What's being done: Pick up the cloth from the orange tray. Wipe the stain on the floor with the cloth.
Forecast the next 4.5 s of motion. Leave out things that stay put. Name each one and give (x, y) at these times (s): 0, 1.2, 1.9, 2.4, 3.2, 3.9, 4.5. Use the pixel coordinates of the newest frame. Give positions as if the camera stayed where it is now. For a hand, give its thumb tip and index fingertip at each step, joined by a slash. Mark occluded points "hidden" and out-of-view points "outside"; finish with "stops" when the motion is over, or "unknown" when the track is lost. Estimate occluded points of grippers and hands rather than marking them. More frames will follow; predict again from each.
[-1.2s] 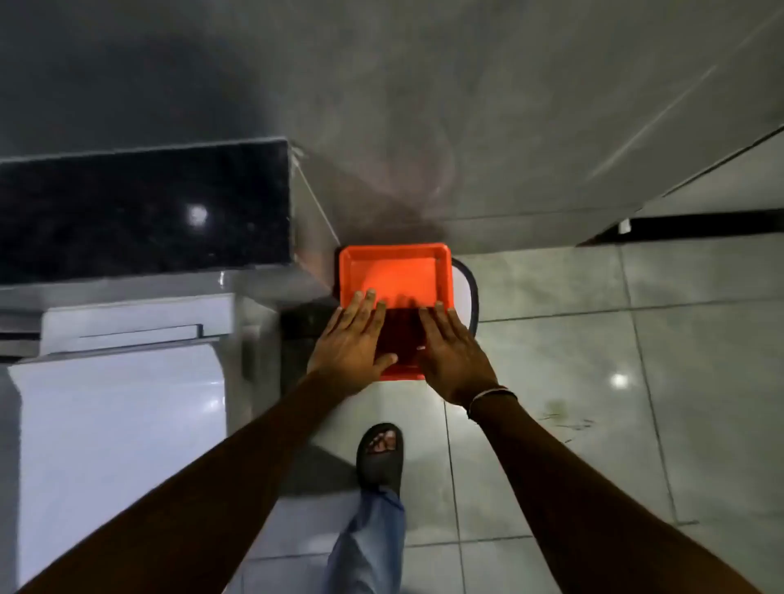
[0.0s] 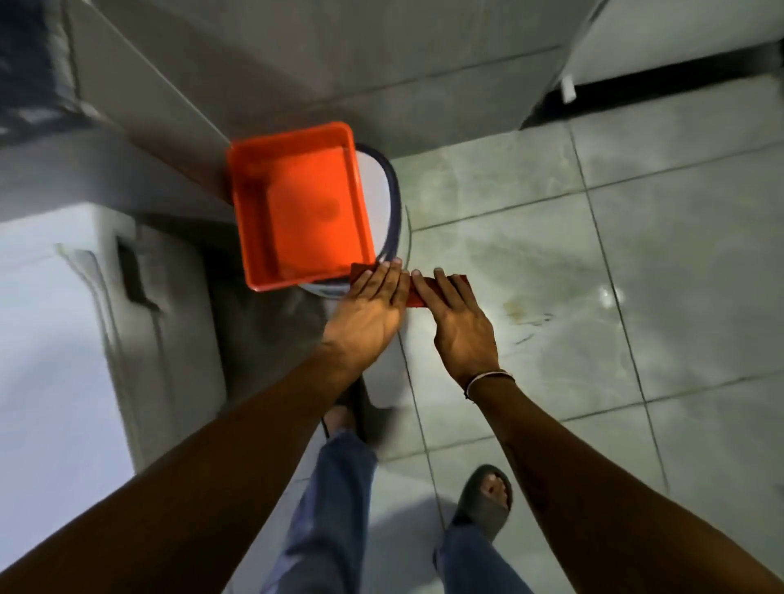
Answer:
folded dark red cloth: (410, 287) (486, 386) (506, 360) (511, 332) (509, 361) (528, 309) (529, 298)
left hand: (383, 301)/(405, 261) (435, 412)/(435, 366) (436, 412)/(412, 352) (433, 409)/(404, 347) (468, 382)/(437, 322) (468, 379)/(439, 323) (460, 354)/(429, 307)
right hand: (456, 322)/(424, 274) (472, 399)/(473, 373) (487, 361)/(503, 342) (490, 335)/(505, 314) (493, 375)/(495, 351) (499, 314)/(520, 293) (502, 306)/(519, 284)

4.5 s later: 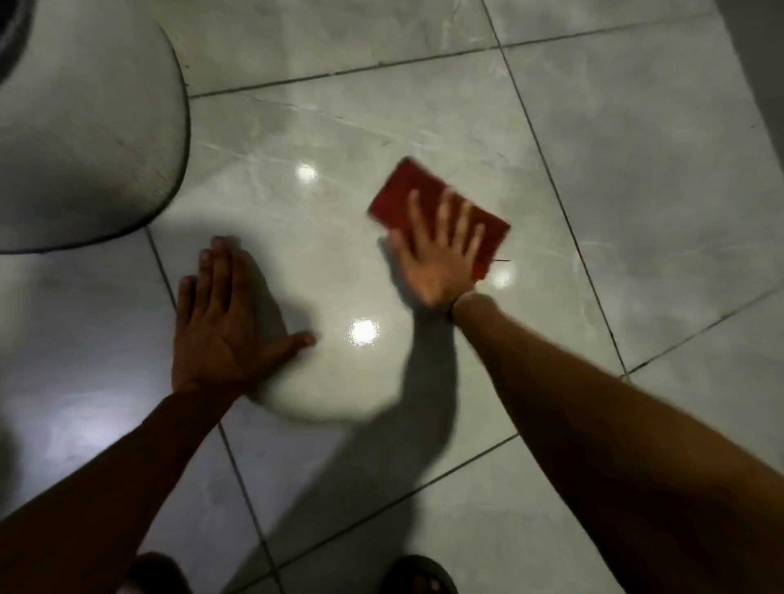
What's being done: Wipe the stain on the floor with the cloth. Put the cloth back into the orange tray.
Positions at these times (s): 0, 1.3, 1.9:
folded dark red cloth: (439, 219) (355, 320) (270, 282)
left hand: (318, 340)/(238, 246) (289, 353)/(238, 283) (162, 286)/(161, 289)
right hand: (395, 239)/(419, 199) (342, 362)/(335, 313) (330, 258)/(349, 243)

